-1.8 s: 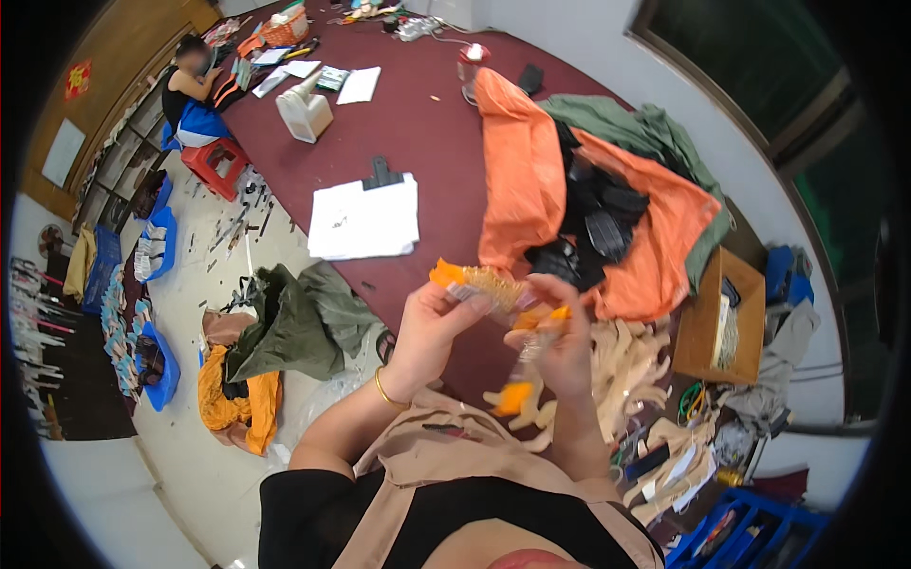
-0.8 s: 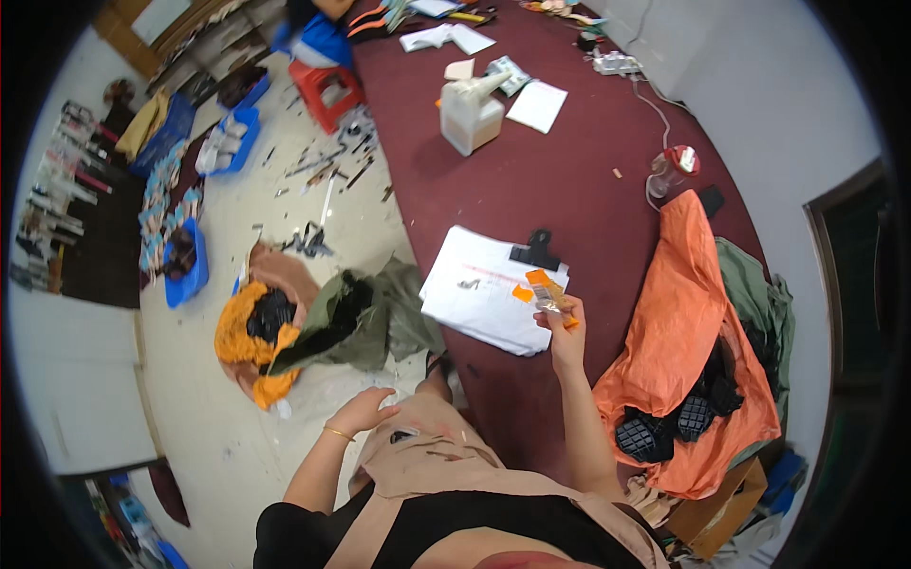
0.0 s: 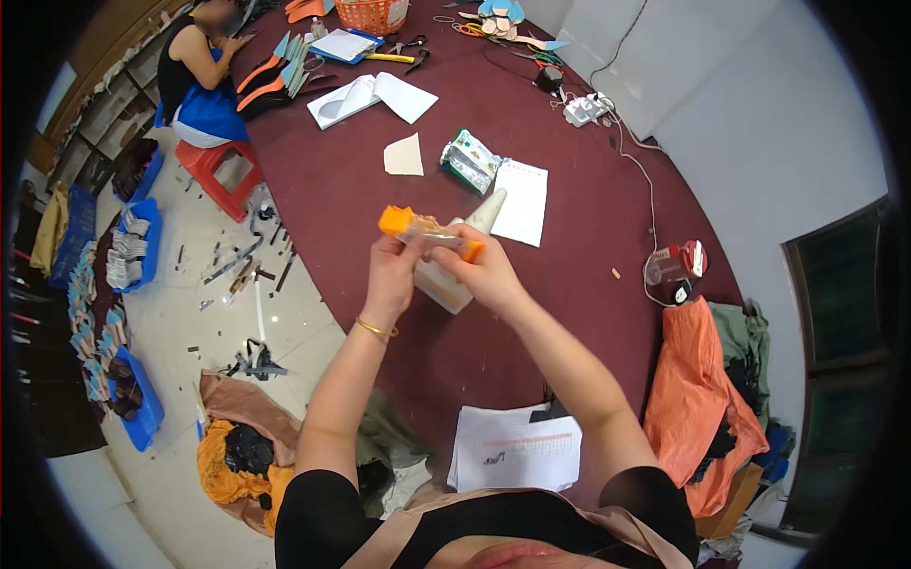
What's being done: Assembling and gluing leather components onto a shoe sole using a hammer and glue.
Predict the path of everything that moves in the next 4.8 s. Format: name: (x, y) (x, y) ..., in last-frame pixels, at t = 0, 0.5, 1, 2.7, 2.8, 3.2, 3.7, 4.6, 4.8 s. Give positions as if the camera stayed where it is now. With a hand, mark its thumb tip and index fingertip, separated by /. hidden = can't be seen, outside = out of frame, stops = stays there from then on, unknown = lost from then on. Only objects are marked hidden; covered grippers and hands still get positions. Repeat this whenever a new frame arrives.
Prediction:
orange snack wrapper: (430, 235) (368, 158) (360, 165) (346, 357) (484, 439) (539, 534) (520, 526) (556, 556) outside
yellow-handled hammer: (396, 58) (396, 58) (396, 58) (598, 511) (598, 509) (586, 506) (586, 506) (594, 515) (594, 515)
left hand: (421, 234)/(424, 221) (364, 156)/(357, 161) (357, 162)/(354, 169) (377, 347)/(385, 339) (475, 472)/(477, 467) (537, 534)/(539, 530) (517, 530)/(523, 521) (557, 555)/(558, 550) outside
right hand: (441, 245)/(441, 228) (429, 111)/(437, 111) (401, 84)/(413, 78) (595, 485)/(609, 483) (564, 492)/(587, 486) (557, 538)/(562, 527) (552, 542)/(560, 531) (576, 555)/(581, 551) outside

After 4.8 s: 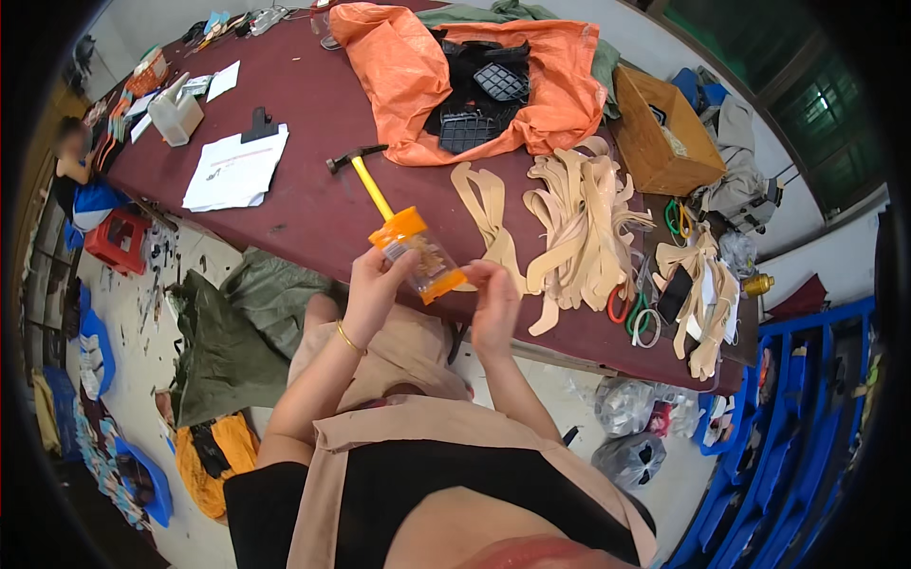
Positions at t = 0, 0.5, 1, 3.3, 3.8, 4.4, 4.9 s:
orange snack wrapper: (417, 256) (487, 311) (365, 289) hidden hidden hidden hidden
orange woven sack: (463, 83) (463, 83) (463, 83) (463, 83) (463, 83) (463, 83) (427, 103)
left hand: (410, 253)/(413, 252) (480, 301)/(466, 285) (357, 287)/(356, 283) (140, 241)/(139, 174) unknown
right hand: (493, 270)/(472, 266) (537, 301)/(528, 284) (508, 268)/(514, 252) (742, 312)/(667, 291) unknown

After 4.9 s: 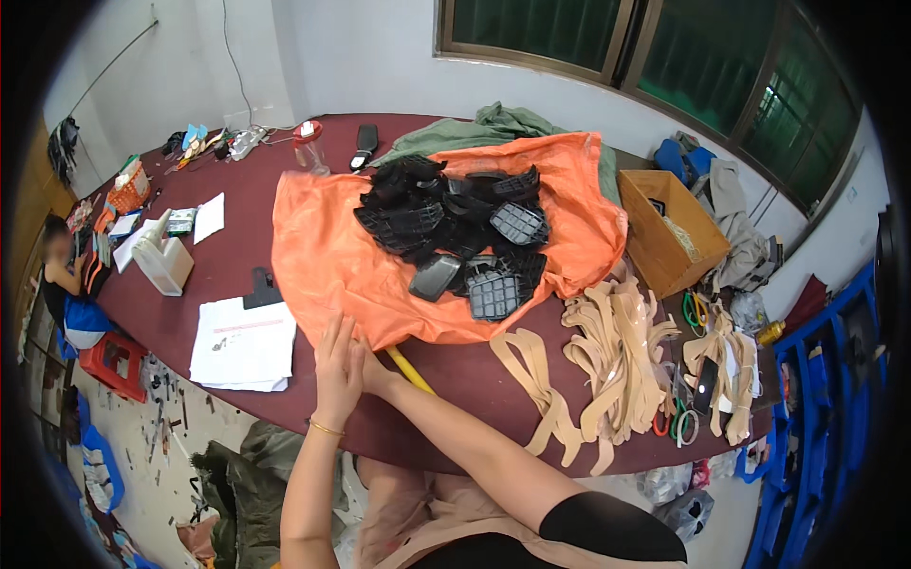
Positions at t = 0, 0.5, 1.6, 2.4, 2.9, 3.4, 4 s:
yellow-handled hammer: (406, 368) (410, 385) (517, 406) (504, 362) (516, 360) stops
beige leather strip: (542, 395) (538, 385) (520, 488) (449, 462) (623, 455) (719, 490) (555, 404)
beige leather strip: hidden hidden hidden hidden hidden (613, 345) (627, 363)
left hand: (354, 349)/(350, 323) (445, 421)/(441, 402) (455, 483)/(478, 487) (434, 444)/(438, 432) (612, 466)/(623, 435) (596, 327)/(606, 326) (534, 379)/(543, 375)
right hand: (330, 364)/(322, 342) (543, 410)/(549, 389) (515, 466)/(495, 447) (530, 372)/(537, 354) (604, 456)/(605, 450) (752, 519)/(764, 481) (551, 419)/(551, 409)

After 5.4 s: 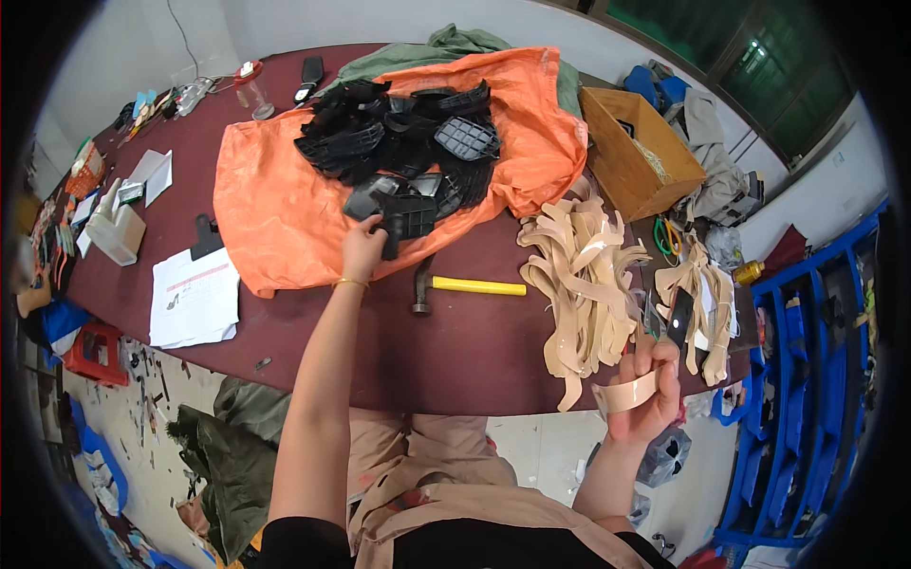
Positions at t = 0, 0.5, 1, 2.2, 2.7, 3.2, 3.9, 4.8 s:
beige leather strip: (626, 393) (662, 416) (441, 423) (489, 424) (493, 451) (480, 475) (343, 449) (410, 489)
black plastic sole piece: (373, 208) (359, 231) (471, 337) (474, 384) (479, 417) (465, 437) (303, 420) (406, 440)
left hand: (390, 225)/(381, 225) (348, 238)/(369, 225) (450, 340)/(469, 334) (459, 390)/(468, 374) (464, 424)/(475, 398) (448, 453)/(463, 412) (301, 464)/(284, 411) (328, 506)/(320, 491)
right hand: (672, 368)/(658, 353) (700, 396)/(686, 377) (447, 424)/(449, 411) (501, 422)/(513, 408) (511, 422)/(517, 414) (515, 414)/(514, 407) (383, 413)/(386, 388) (424, 442)/(441, 406)

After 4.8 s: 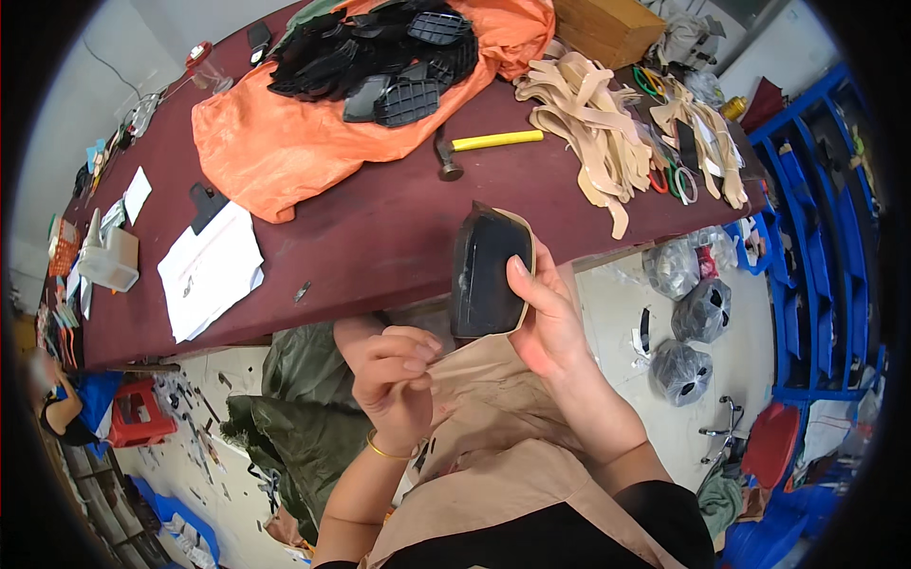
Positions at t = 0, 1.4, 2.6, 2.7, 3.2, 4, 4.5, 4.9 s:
beige leather strip: (520, 320) (537, 365) (501, 320) (497, 312) (504, 289) (511, 252) (512, 249) (454, 329)
black plastic sole piece: (491, 275) (553, 338) (518, 324) (522, 325) (538, 307) (539, 276) (536, 274) (483, 323)
left hand: (434, 382)/(417, 367) (517, 305)/(519, 292) (476, 291)/(500, 289) (479, 286)/(506, 288) (510, 296)/(496, 254) (504, 299)/(488, 268) (547, 312)/(487, 262) (412, 284)/(481, 268)
right hand: (514, 260)/(512, 228) (559, 329)/(546, 296) (518, 268)/(513, 254) (524, 265)/(509, 265) (548, 244)/(515, 256) (583, 230)/(548, 225) (589, 241)/(552, 227) (524, 349)/(514, 332)

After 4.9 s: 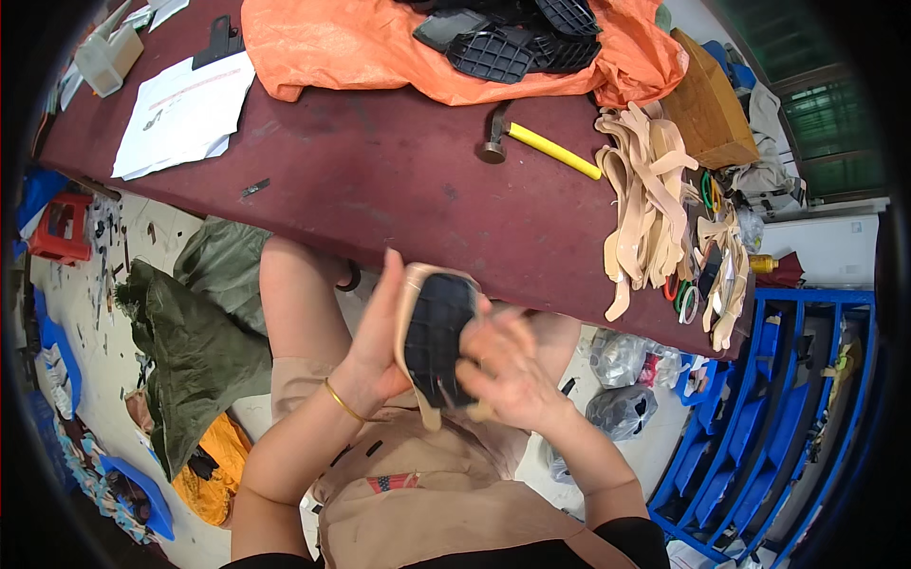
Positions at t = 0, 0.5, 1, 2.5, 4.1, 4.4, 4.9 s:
yellow-handled hammer: (544, 147) (544, 147) (544, 147) (544, 147) (521, 195) (509, 185) (510, 254)
beige leather strip: (404, 327) (411, 326) (420, 324) (495, 269) (481, 225) (479, 218) (484, 195)
black plastic sole piece: (440, 339) (446, 331) (424, 328) (479, 256) (456, 205) (454, 202) (457, 197)
left hand: (385, 252)/(472, 277) (377, 274)/(470, 259) (370, 236)/(427, 279) (470, 212)/(476, 198) (456, 256)/(455, 247) (457, 248)/(453, 236) (454, 258)/(452, 243)
right hand: (467, 387)/(467, 366) (469, 353)/(465, 383) (453, 359)/(459, 339) (519, 221)/(509, 218) (534, 224)/(540, 190) (528, 212)/(533, 175) (520, 283)/(529, 240)

